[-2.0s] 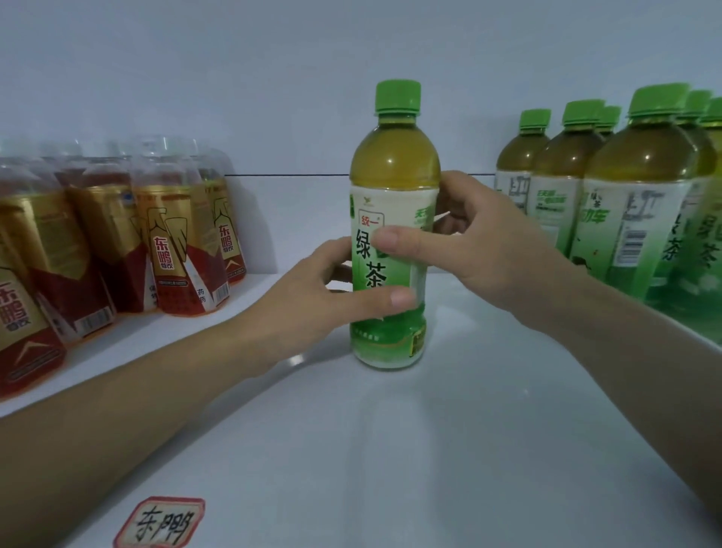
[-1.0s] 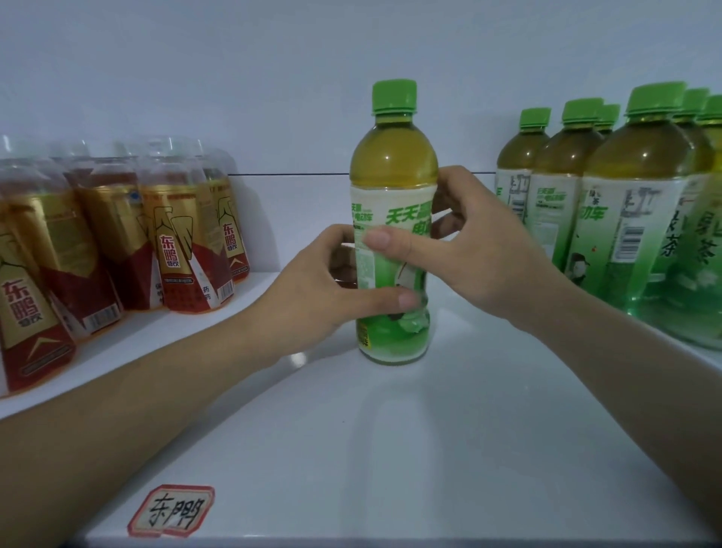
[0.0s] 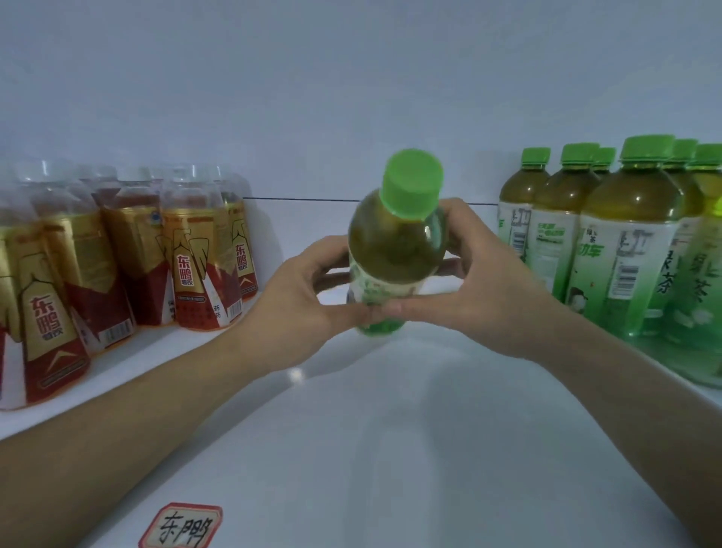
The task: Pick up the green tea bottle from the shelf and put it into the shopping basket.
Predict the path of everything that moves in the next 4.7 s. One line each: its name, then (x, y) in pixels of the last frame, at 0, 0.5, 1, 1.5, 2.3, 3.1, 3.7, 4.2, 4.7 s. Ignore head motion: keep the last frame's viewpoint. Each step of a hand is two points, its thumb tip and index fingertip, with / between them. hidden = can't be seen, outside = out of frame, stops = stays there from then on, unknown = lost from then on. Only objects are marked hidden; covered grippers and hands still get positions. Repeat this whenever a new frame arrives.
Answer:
green tea bottle with green cap: (394, 251) (393, 240) (410, 311) (401, 305) (423, 241) (457, 265) stops
green tea bottle with green cap: (626, 249) (626, 249) (626, 249) (626, 249) (626, 249) (491, 262) (423, 271) (420, 265) (429, 265)
left hand: (394, 312)/(385, 248) (379, 297)/(370, 223) (379, 245)/(400, 272) (402, 257)/(372, 224) (429, 265)/(422, 242) (513, 229)/(485, 240) (423, 300)/(410, 248) (410, 304)/(400, 265) (416, 325)/(412, 276)
right hand: (381, 308)/(397, 229) (377, 296)/(396, 213) (375, 262)/(360, 301) (387, 243)/(378, 275) (581, 109)/(620, 57) (481, 110)/(489, 106) (406, 231)/(410, 191) (442, 213)/(417, 190) (427, 191)/(420, 171)

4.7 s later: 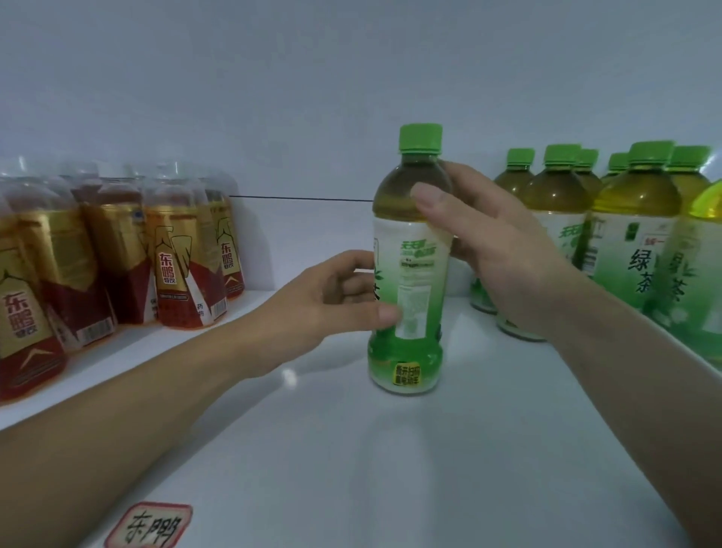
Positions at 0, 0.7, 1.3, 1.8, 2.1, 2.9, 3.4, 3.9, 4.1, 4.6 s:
green tea bottle with green cap: (411, 263) (409, 267) (406, 267) (406, 266) (397, 265) (379, 241) (429, 302) (439, 300) (404, 281) (389, 248)
left hand: (397, 323)/(395, 275) (424, 329)/(412, 268) (433, 336)/(427, 269) (431, 328)/(414, 260) (404, 323)/(406, 273) (382, 277)/(368, 203) (389, 247)/(403, 213) (401, 251)/(404, 222) (414, 277)/(375, 209) (398, 267)/(379, 239)
right hand: (405, 189)/(401, 170) (408, 179)/(403, 170) (399, 195)/(419, 166) (400, 192)/(420, 174) (369, 260)/(375, 215) (358, 285)/(370, 193) (389, 232)/(371, 268) (393, 238)/(375, 265) (388, 220)/(388, 229) (510, 147)/(545, 105)

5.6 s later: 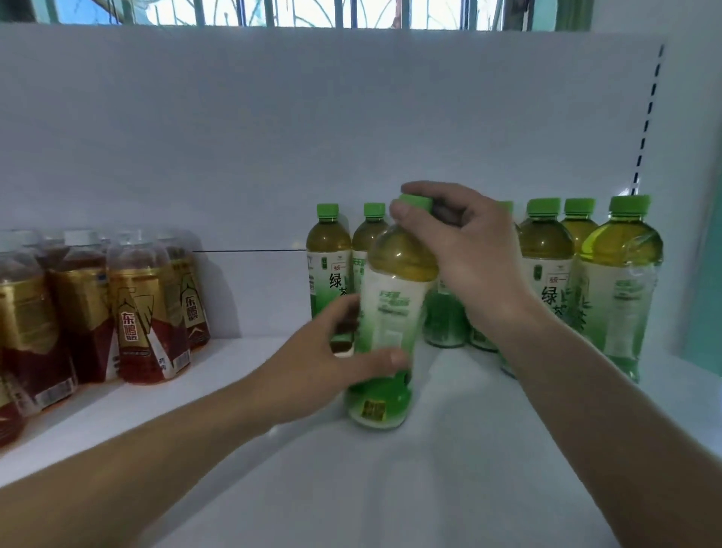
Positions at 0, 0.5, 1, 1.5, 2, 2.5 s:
green tea bottle with green cap: (391, 314) (335, 302) (346, 306) (357, 307) stops
left hand: (416, 352)/(388, 300) (351, 350)/(337, 296) (356, 352)/(350, 311) (363, 371)/(361, 313) (377, 378)/(377, 322) (394, 378)/(375, 314)
right hand: (390, 204)/(400, 185) (317, 320)/(323, 276) (321, 282)/(330, 252) (348, 255)/(347, 240) (348, 245)/(356, 241) (349, 255)/(361, 234)

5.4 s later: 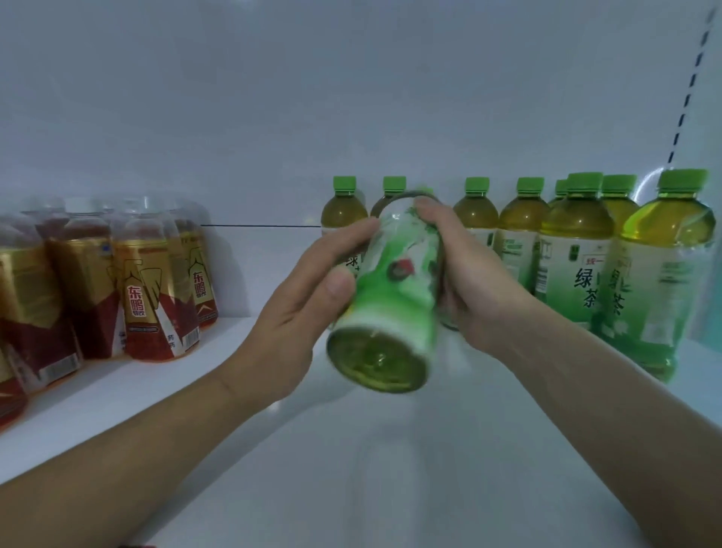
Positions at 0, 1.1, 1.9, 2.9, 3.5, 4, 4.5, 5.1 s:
green tea bottle with green cap: (391, 292) (295, 256) (291, 250) stops
green tea bottle with green cap: (475, 232) (462, 254) (394, 295) (385, 293) (396, 294) (394, 292) (397, 294) (380, 295)
left hand: (364, 258)/(374, 225) (309, 285)/(289, 261) (386, 360)/(399, 320) (399, 408)/(408, 332) (425, 388)/(409, 309) (402, 385)/(408, 318) (426, 379)/(409, 303) (405, 368)/(406, 313)
right hand: (405, 198)/(383, 223) (454, 180)/(459, 168) (380, 173)/(375, 166) (390, 219)/(368, 223) (376, 225)/(378, 209) (381, 238)/(372, 216) (364, 249)/(375, 217) (346, 265)/(355, 228)

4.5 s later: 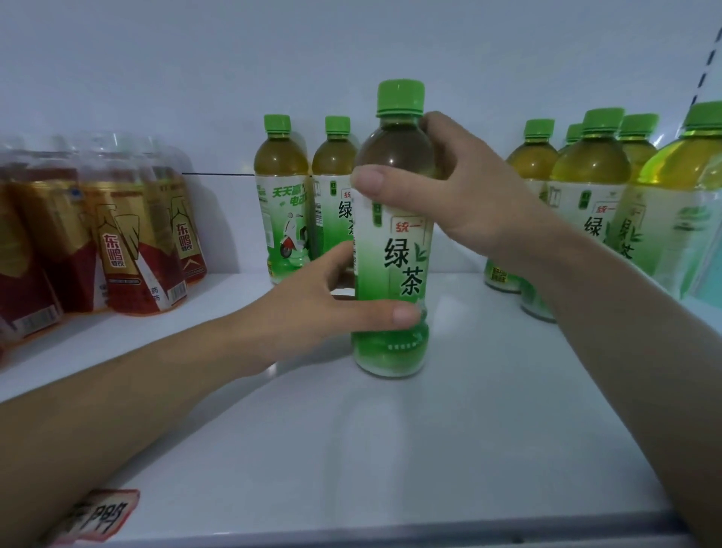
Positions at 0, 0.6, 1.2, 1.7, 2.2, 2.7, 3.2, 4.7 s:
green tea bottle with green cap: (394, 234) (379, 237) (351, 229) (408, 245) (423, 231) (439, 212) (439, 218) hidden
green tea bottle with green cap: (583, 210) (583, 210) (583, 210) (583, 210) (583, 210) (583, 210) (583, 210) (481, 240)
left hand: (422, 327)/(407, 252) (401, 316)/(403, 262) (354, 262)/(339, 177) (324, 204)/(345, 160) (330, 239)/(378, 198) (370, 260)/(396, 209) (378, 280)/(401, 241) (461, 311)/(458, 240)
right hand: (357, 181)/(371, 152) (337, 201)/(349, 167) (312, 275)/(310, 155) (384, 123)/(376, 162) (418, 122)/(395, 160) (406, 166)/(455, 137) (426, 238)/(447, 221) (470, 134)/(440, 150)

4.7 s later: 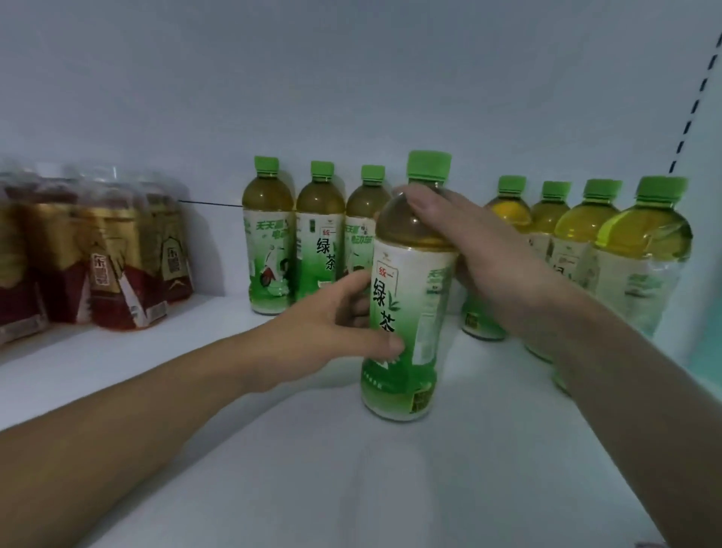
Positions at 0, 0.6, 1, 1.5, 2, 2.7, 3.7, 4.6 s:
green tea bottle with green cap: (410, 292) (399, 285) (394, 288) (388, 282) (402, 281) (404, 280) (382, 269) (418, 319)
left hand: (402, 355)/(410, 286) (417, 352)/(412, 284) (422, 360)/(410, 286) (402, 344)/(391, 274) (413, 349)/(401, 280) (420, 354)/(408, 288) (376, 292)/(367, 210) (389, 275)/(404, 240)
right hand: (399, 196)/(387, 204) (386, 217)/(394, 208) (390, 213)/(404, 197) (391, 217)/(397, 193) (389, 223)/(406, 190) (387, 224)/(421, 199) (365, 308)/(377, 206) (415, 222)/(390, 250)

